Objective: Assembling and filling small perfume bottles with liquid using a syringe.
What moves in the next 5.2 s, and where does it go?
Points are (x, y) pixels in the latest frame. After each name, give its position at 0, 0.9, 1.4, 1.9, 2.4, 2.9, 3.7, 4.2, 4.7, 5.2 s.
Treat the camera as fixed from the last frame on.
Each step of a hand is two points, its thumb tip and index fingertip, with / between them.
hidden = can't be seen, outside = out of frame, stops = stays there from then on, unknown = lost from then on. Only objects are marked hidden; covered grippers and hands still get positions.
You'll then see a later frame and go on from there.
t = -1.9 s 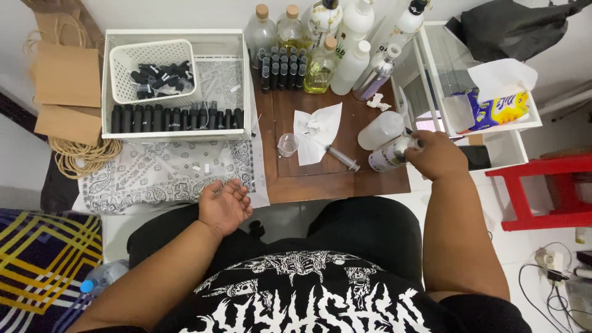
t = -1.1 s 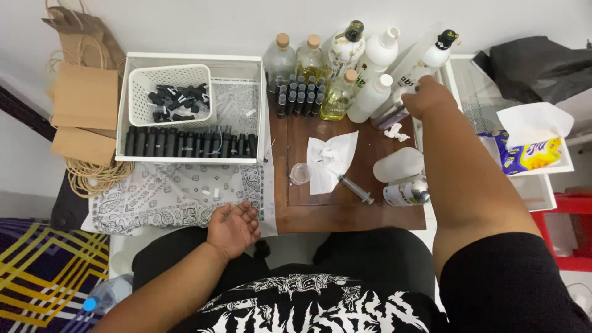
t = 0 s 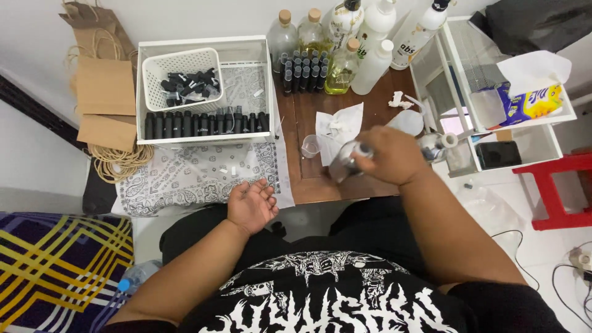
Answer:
aluminium bottle with purple label: (348, 160) (328, 173) (324, 174) (329, 177) (330, 180) (333, 181) (331, 177) stops
plastic syringe: (363, 155) (363, 155) (359, 157) (351, 164) (341, 164) (344, 155) stops
white bottle cap: (364, 149) (337, 169) (328, 167) (325, 169) (332, 172) stops
left hand: (245, 184)/(264, 183) (243, 183)/(262, 181) (323, 196)/(324, 165) (338, 177)/(336, 159) (340, 179)/(346, 166) (348, 182)/(347, 165) (352, 182)/(339, 162) (351, 180)/(341, 155) (359, 187)/(349, 158) (351, 175)/(339, 161)
right hand: (353, 154)/(357, 139) (362, 167)/(375, 148) (364, 167)/(368, 163) (347, 178)/(350, 176) (339, 175)/(335, 175) (338, 167)/(334, 168) (337, 169)/(331, 168) stops

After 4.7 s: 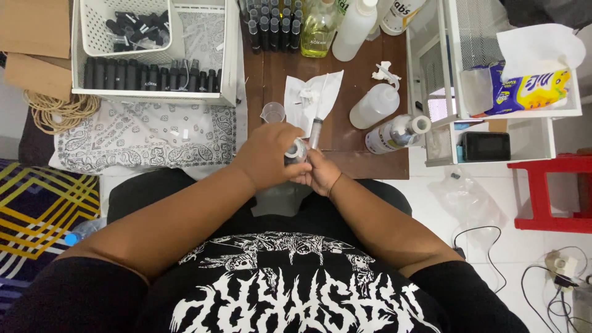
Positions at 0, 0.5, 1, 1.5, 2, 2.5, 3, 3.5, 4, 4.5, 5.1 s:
plastic syringe: (315, 134) (314, 134) (315, 133) (318, 135) (348, 136) (352, 149) (305, 153) (297, 159) (291, 164) (284, 161) hidden
white bottle cap: (293, 149) (292, 148) (297, 147) (240, 124) (251, 140) stops
left hand: (310, 168)/(304, 134) (303, 153)/(293, 136) (299, 156)/(300, 141) (245, 130)/(242, 118) (255, 150)/(256, 130) (235, 128)/(235, 119) (300, 176)/(306, 142) (300, 168)/(301, 154) (291, 170)/(290, 159) (287, 162)/(281, 153) (295, 165)/(285, 165)
right hand: (303, 146)/(298, 141) (302, 146)/(297, 142) (302, 147)/(299, 142) (306, 148)/(306, 144) (352, 153)/(357, 133) (359, 162)/(366, 141) (288, 166)/(298, 153) (284, 166)/(283, 144) (271, 164)/(277, 152) (275, 160)/(276, 149) (277, 155)/(285, 150)

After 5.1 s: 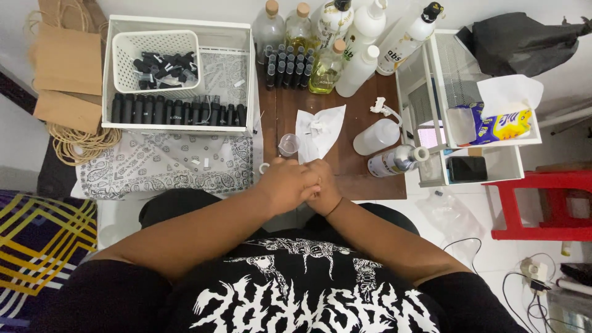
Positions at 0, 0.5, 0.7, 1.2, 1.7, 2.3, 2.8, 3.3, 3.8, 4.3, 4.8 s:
plastic syringe: hidden hidden hidden (305, 191) (303, 198) (309, 189) (313, 183) (378, 171) (380, 149) (337, 130) (329, 127)
left hand: (319, 190)/(308, 190) (320, 188)/(312, 176) (315, 191)/(309, 180) (312, 196)/(303, 190) (306, 204)/(300, 199) (310, 206)/(303, 202) (295, 195)/(296, 169) (229, 160)/(243, 163) (232, 162)/(249, 163) (235, 163)/(253, 164) (241, 164)/(260, 164)
right hand: (293, 180)/(299, 175) (294, 189)/(298, 179) (300, 192)/(302, 185) (297, 185)/(291, 179) (291, 204)/(302, 192) (294, 195)/(298, 176) (304, 182)/(302, 173) (421, 161)/(370, 160) (437, 143)/(388, 140) (372, 119)/(343, 124) (352, 114)/(339, 120)

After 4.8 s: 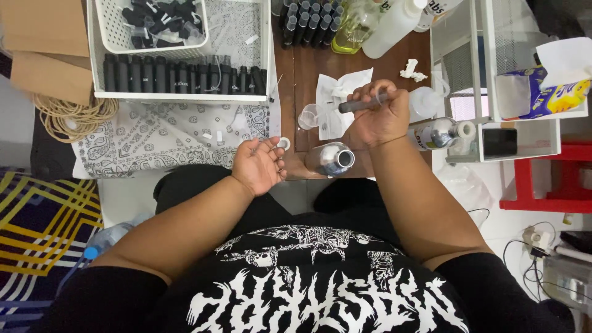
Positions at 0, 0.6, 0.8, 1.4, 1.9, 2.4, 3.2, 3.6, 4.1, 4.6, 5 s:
plastic syringe: (366, 103) (451, 151) (435, 163) (458, 145) (373, 123) (367, 140) stops
white bottle cap: (283, 143) (283, 143) (283, 143) (283, 143) (283, 143) (283, 143) (283, 146) (298, 144) (343, 167) stops
left hand: (256, 141)/(277, 141) (258, 141)/(274, 142) (255, 139)/(274, 141) (259, 139)/(276, 142) (261, 140)/(278, 143) (260, 139)/(276, 137) (281, 159)/(285, 135) (304, 152)/(295, 138) (339, 173)/(349, 156) (337, 166)/(345, 142) (334, 167)/(347, 149)
right hand: (393, 87)/(375, 93) (467, 135)/(464, 135) (432, 150)/(432, 146) (501, 137)/(463, 129) (373, 135)/(381, 130) (354, 159)/(375, 143) (351, 184)/(377, 148) (354, 184)/(376, 149) stops

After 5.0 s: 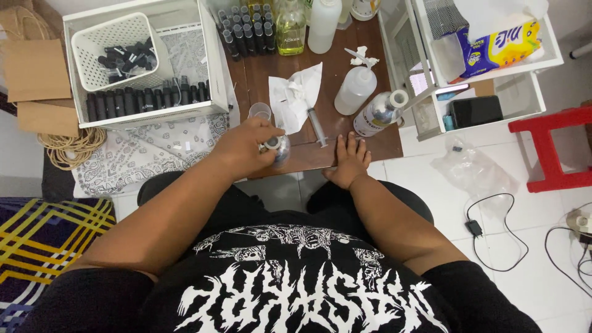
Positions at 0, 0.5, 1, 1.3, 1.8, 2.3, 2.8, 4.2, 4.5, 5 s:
aluminium bottle with purple label: (277, 148) (275, 145) (279, 150) (283, 151) (290, 157) (282, 157) stops
white bottle cap: (272, 142) (272, 137) (276, 149) (281, 150) (287, 158) (276, 157) (276, 157) (278, 162) (273, 157) (279, 159)
left hand: (272, 149)/(283, 131) (280, 149)/(273, 130) (282, 158)/(284, 133) (286, 155)/(285, 145) (292, 167)/(297, 148) (284, 163)/(287, 147) (281, 165)/(286, 151) (286, 175)/(293, 147) (286, 170)/(288, 146) (284, 172)/(287, 149)
right hand: (324, 174)/(341, 137) (323, 163)/(340, 135) (279, 157)/(273, 138) (285, 159)/(282, 141) (278, 162)/(298, 154) (279, 162)/(284, 156) (277, 165)/(282, 156) (257, 169)/(282, 146) (267, 172)/(285, 138) (269, 168)/(290, 151)

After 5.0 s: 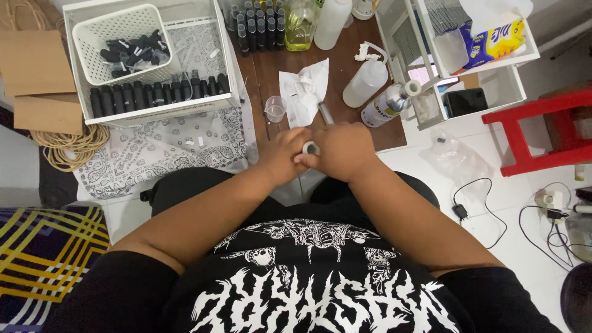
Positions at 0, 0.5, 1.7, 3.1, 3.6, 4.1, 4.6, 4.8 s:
aluminium bottle with purple label: (308, 152) (307, 155) (303, 147) (387, 132) (385, 131) (383, 126) stops
white bottle cap: (311, 148) (309, 152) (309, 142) (408, 117) (409, 116) (409, 110) stops
left hand: (308, 162)/(312, 139) (305, 159)/(310, 137) (306, 167)/(299, 125) (273, 157)/(268, 150) stops
right hand: (301, 158)/(316, 141) (310, 167)/(301, 139) (310, 150)/(311, 133) (399, 122)/(410, 111) (397, 118)/(409, 113) (399, 111)/(411, 108) (402, 106)/(413, 104) (401, 107)/(414, 103)

